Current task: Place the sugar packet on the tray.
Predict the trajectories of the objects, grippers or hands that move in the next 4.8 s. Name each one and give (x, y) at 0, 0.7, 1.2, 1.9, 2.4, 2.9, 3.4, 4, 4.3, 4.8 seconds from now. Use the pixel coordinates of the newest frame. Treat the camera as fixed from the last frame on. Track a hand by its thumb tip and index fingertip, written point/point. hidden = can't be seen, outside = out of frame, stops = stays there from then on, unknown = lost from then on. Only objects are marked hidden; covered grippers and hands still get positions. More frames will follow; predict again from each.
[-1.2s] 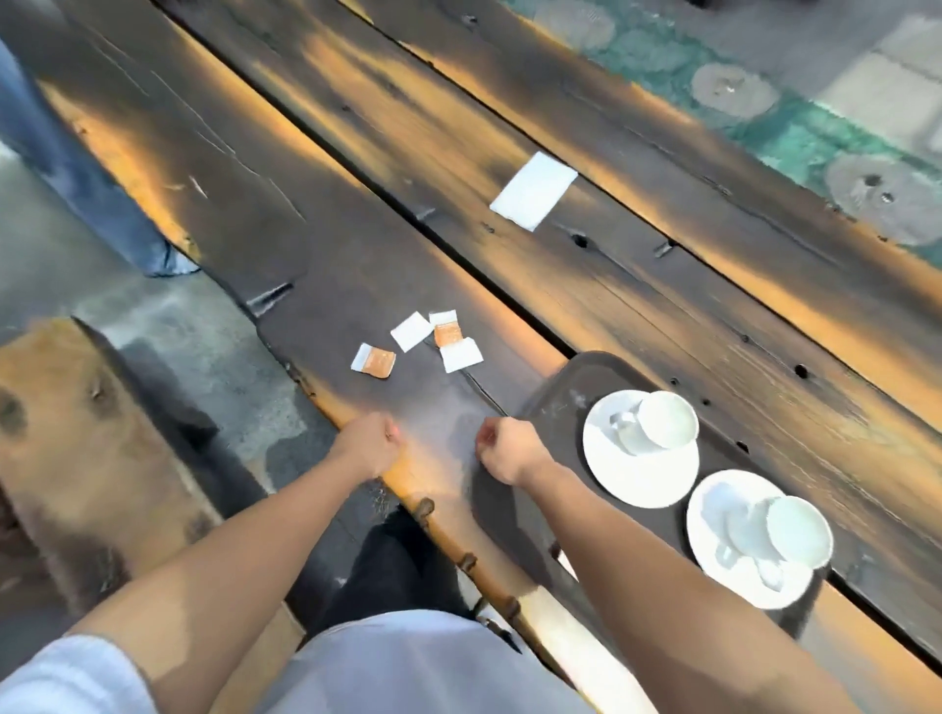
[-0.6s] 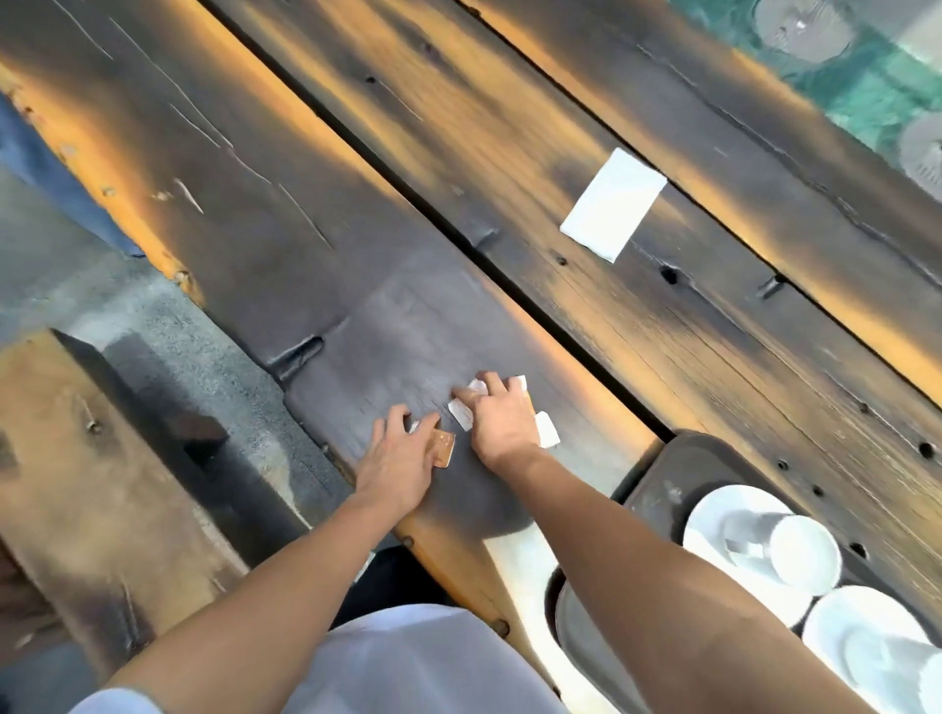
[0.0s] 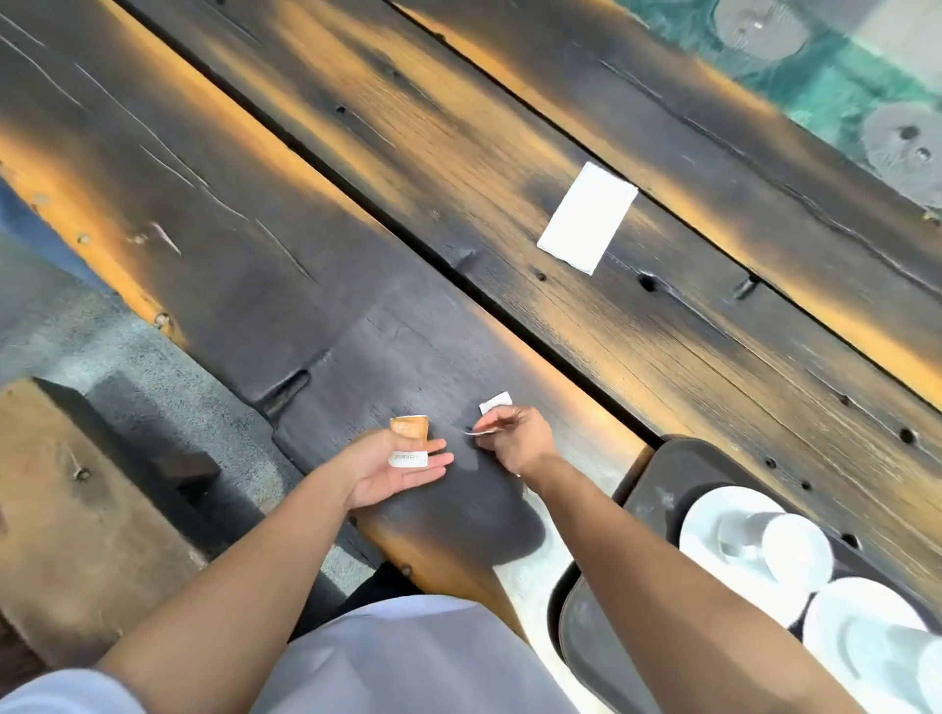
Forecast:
orange and white sugar packet: (409, 440) (493, 461) hidden hidden hidden hidden hidden hidden hidden hidden
orange and white sugar packet: (483, 431) (523, 453) (512, 455) (446, 470) (427, 458) (453, 474) hidden hidden hidden hidden
orange and white sugar packet: (496, 403) (496, 403) (496, 409) (496, 418) (488, 409) (483, 459) (474, 476) (451, 472) (454, 468) (491, 473)
orange and white sugar packet: (526, 460) (526, 460) (526, 460) (526, 460) (526, 460) (526, 460) (523, 458) (520, 455) (517, 458) (559, 476)
left hand: (425, 452)/(431, 437) (502, 424)/(537, 446) (515, 405)/(544, 454) (459, 438)/(478, 470) (434, 420)/(458, 452) (466, 419)/(491, 464) (480, 426)/(505, 491) (477, 442)/(480, 475) (479, 435)/(483, 466) (519, 444)/(525, 478)
right hand: (483, 438)/(476, 435) (527, 462)/(502, 450) (532, 466)/(506, 430) (502, 418)/(497, 391) (500, 422)/(494, 420) (491, 469)/(480, 457) (483, 480)/(498, 456) (524, 456)/(541, 436) (530, 477)/(531, 463) (551, 486)/(554, 477)

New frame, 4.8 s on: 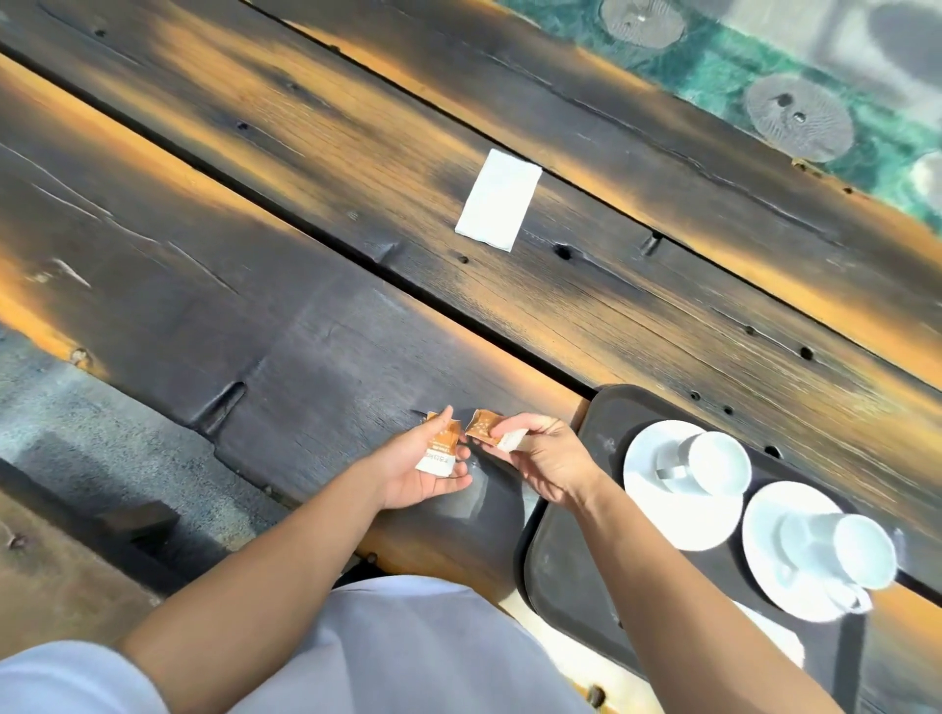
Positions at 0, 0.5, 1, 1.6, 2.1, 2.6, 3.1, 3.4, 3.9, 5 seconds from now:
orange and white sugar packet: (495, 430) (486, 446) (524, 512) (606, 493) (614, 451) stops
left hand: (459, 411)/(469, 443) (465, 398)/(512, 449) (568, 470)/(562, 516) (597, 503)/(593, 492) (602, 454)/(603, 456) (602, 453)/(588, 449) (598, 454)/(587, 434) (647, 462)/(652, 438) (686, 494)/(702, 422) (743, 510)/(726, 439)
right hand: (493, 444)/(490, 431) (488, 451)/(500, 443) (541, 497)/(533, 478) (611, 473)/(615, 471) (623, 432)/(619, 433) (620, 430)/(613, 429) (652, 395)/(649, 390) (801, 479)/(792, 475) (910, 576)/(901, 550) (829, 568)/(867, 521)

